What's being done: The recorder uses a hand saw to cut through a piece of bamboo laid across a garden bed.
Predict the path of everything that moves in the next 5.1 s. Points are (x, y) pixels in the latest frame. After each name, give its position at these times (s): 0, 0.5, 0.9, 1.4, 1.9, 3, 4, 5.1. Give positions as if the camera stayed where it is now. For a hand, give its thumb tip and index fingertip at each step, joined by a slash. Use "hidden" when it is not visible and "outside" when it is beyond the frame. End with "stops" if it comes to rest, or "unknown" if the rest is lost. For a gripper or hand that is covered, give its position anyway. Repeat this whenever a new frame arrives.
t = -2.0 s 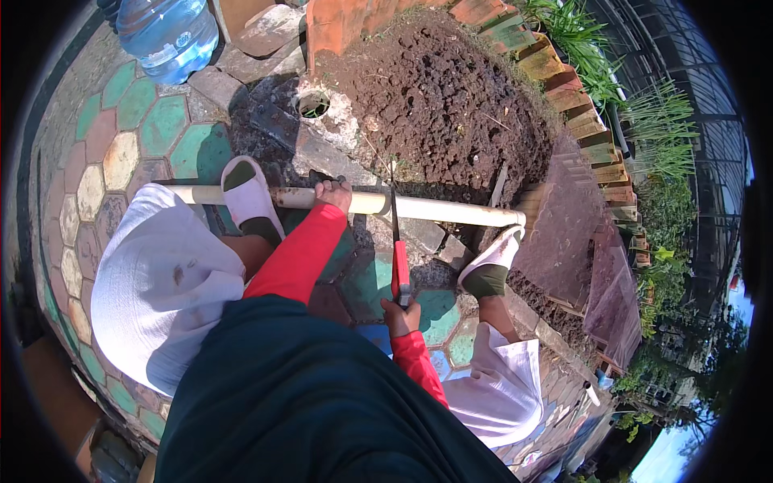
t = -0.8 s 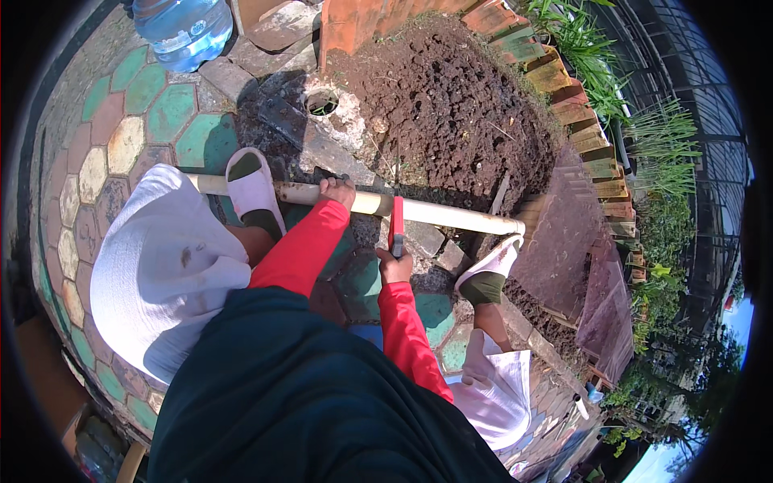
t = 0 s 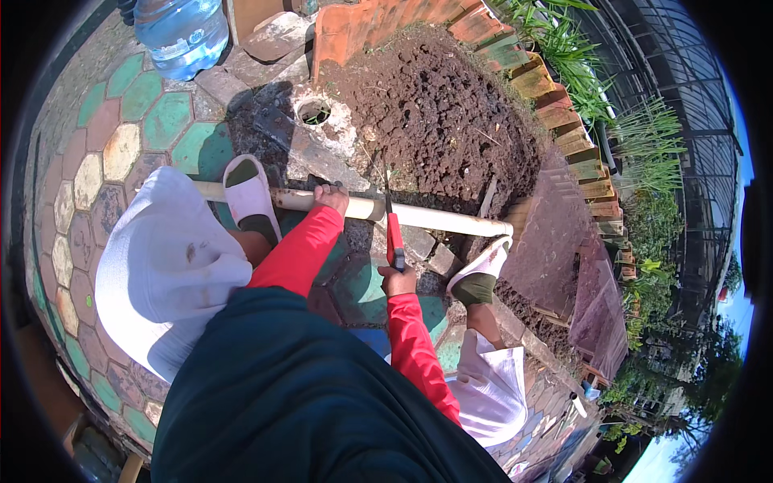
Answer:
red-handled hand saw: (391, 217) (392, 221) (391, 232) (394, 209) (393, 202) (392, 225) (391, 248) (392, 233)
right hand: (380, 267)/(385, 270) (377, 272)/(382, 274) (376, 284)/(382, 287) (378, 259)/(382, 262) (379, 250)/(383, 251) (378, 277)/(387, 280) (376, 296)/(384, 298) (379, 291)/(386, 298)

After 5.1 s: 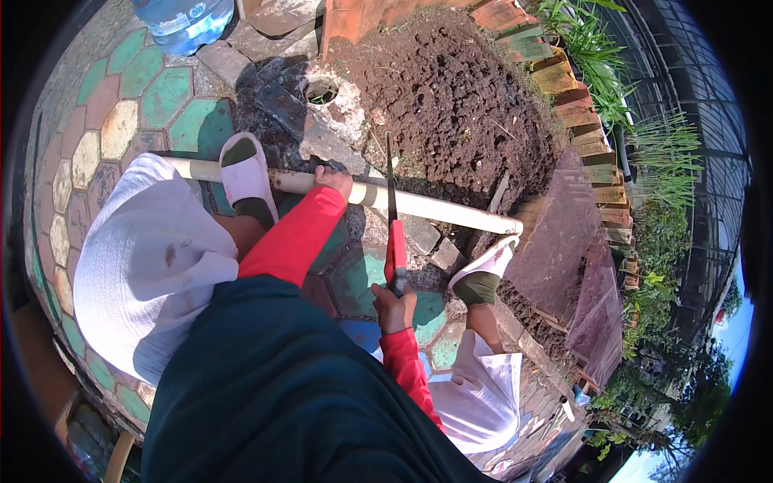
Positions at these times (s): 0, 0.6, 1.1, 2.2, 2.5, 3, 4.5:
red-handled hand saw: (395, 225) (397, 245) (395, 254) (394, 214) (393, 204) (397, 198) (400, 201)
right hand: (377, 286)/(384, 293) (378, 303)/(383, 304) (374, 311)/(381, 313) (378, 260)/(383, 259) (375, 258)/(382, 260) (379, 254)/(383, 258) (381, 254)/(384, 259)

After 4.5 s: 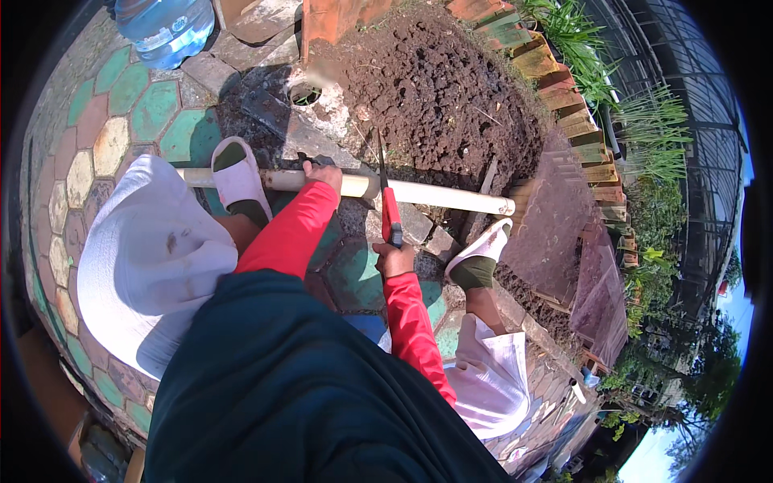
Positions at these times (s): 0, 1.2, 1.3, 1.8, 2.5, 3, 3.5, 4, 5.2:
red-handled hand saw: (388, 193) (387, 215) (386, 219) (383, 253) (386, 235) (387, 247) (385, 249) (388, 248) (388, 229)
left hand: (328, 188)/(329, 180) (332, 200)/(329, 180) (332, 204)/(329, 186) (327, 185)/(326, 183) (327, 192)/(325, 191) stops
right hand: (373, 247)/(377, 252) (370, 268)/(379, 270) (369, 276)/(376, 276) (369, 311)/(372, 311) (370, 290)/(375, 292) (371, 294)/(376, 293) (369, 303)/(373, 304) (373, 296)/(378, 300) (376, 283)/(381, 288)

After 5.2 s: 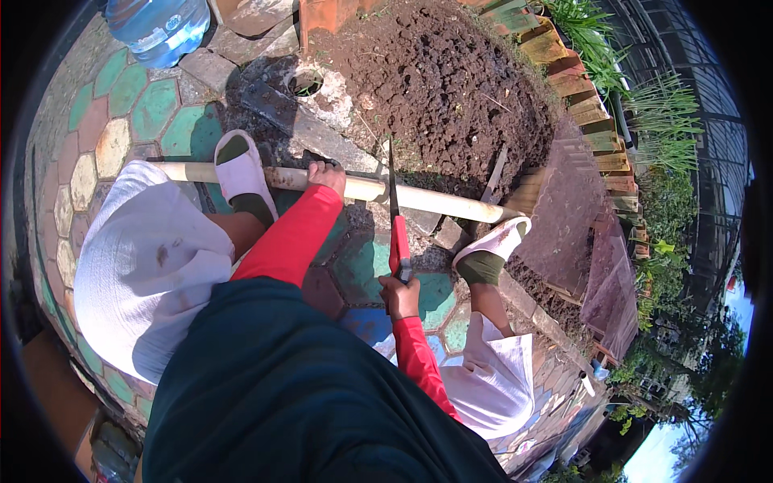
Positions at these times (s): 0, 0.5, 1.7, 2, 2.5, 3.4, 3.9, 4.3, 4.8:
bamboo pole: (349, 187) (355, 187) (350, 187) (352, 187) (362, 180) (362, 113) (329, 129) (323, 154) (316, 145)
red-handled hand saw: (397, 221) (399, 207) (397, 230) (394, 211) (426, 228) (386, 285) stops
machete with wooden handle: (494, 179) (494, 179) (494, 179) (494, 179) (494, 179) (494, 179) (486, 187) (480, 185) (478, 177)
left hand: (338, 184)/(336, 174) (340, 182)/(339, 175) (338, 188)/(336, 176) (337, 187)/(335, 175) (340, 183)/(340, 171) (331, 119)/(338, 105) (304, 137)/(310, 119) (305, 170)/(305, 150) (308, 165)/(310, 139)
right hand: (383, 276)/(388, 281) (380, 263)/(385, 266) (382, 287)/(387, 289) (377, 261)/(381, 266) (404, 303)/(418, 298) (450, 259)/(462, 236) (461, 222)/(466, 221) (460, 219)/(476, 213) (459, 216)/(472, 213)

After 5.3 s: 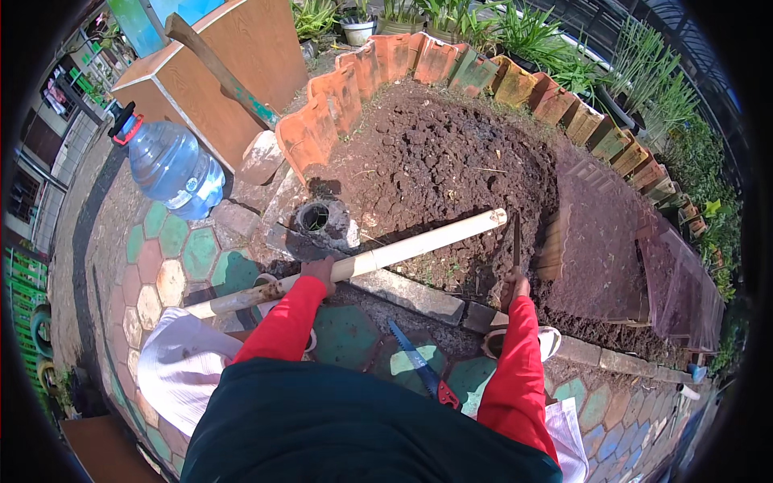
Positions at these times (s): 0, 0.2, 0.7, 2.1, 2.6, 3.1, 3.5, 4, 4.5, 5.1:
bamboo pole: (342, 270) (335, 281) (313, 292) (218, 337) (206, 315) (245, 307) (306, 257) (314, 275) (314, 269) (299, 314)
machete with wooden handle: (517, 246) (508, 228) (388, 267) (401, 274) (457, 303) (384, 350) stops
left hand: (328, 285)/(327, 268) (335, 290)/(333, 273) (331, 284)/(331, 268) (188, 296)/(186, 300) (162, 244)/(164, 239) (100, 204)/(129, 185) (87, 212)/(114, 199) (97, 190)/(125, 182) (157, 225)/(175, 231) (231, 273)/(231, 278)
right hand: (505, 275)/(507, 279) (476, 284)/(479, 284) (397, 319)/(402, 316) (397, 328)/(402, 328) (418, 345)/(425, 347) (415, 371)/(426, 364) (576, 186)/(560, 161) (446, 242)/(441, 234) (429, 390)/(447, 369) (444, 395)/(450, 381)

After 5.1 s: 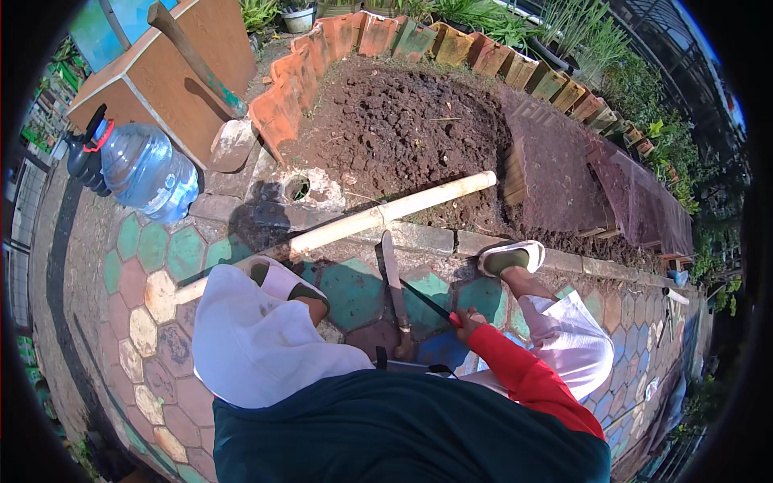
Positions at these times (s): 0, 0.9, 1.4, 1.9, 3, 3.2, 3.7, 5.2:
bamboo pole: (321, 235) (321, 235) (362, 226) (370, 234) (360, 235) (360, 237) (345, 244) (351, 240)
red-handled hand saw: (444, 314) (539, 251) (520, 278) (496, 273) (414, 267) (415, 266) (413, 273) (424, 266)
left hand: (230, 259)/(229, 267) (260, 160)/(259, 141) (348, 231)/(342, 217) (355, 245)/(349, 227) (363, 243)/(353, 227) (365, 247)/(354, 231) (367, 252)/(356, 233) (397, 276)/(394, 270)
right hand: (459, 329)/(461, 315) (534, 271)/(540, 253) (514, 302)/(507, 289) (474, 319)/(480, 285) (418, 309)/(429, 291) (421, 313)/(436, 292) (428, 323)/(443, 312) (427, 313)/(446, 291)

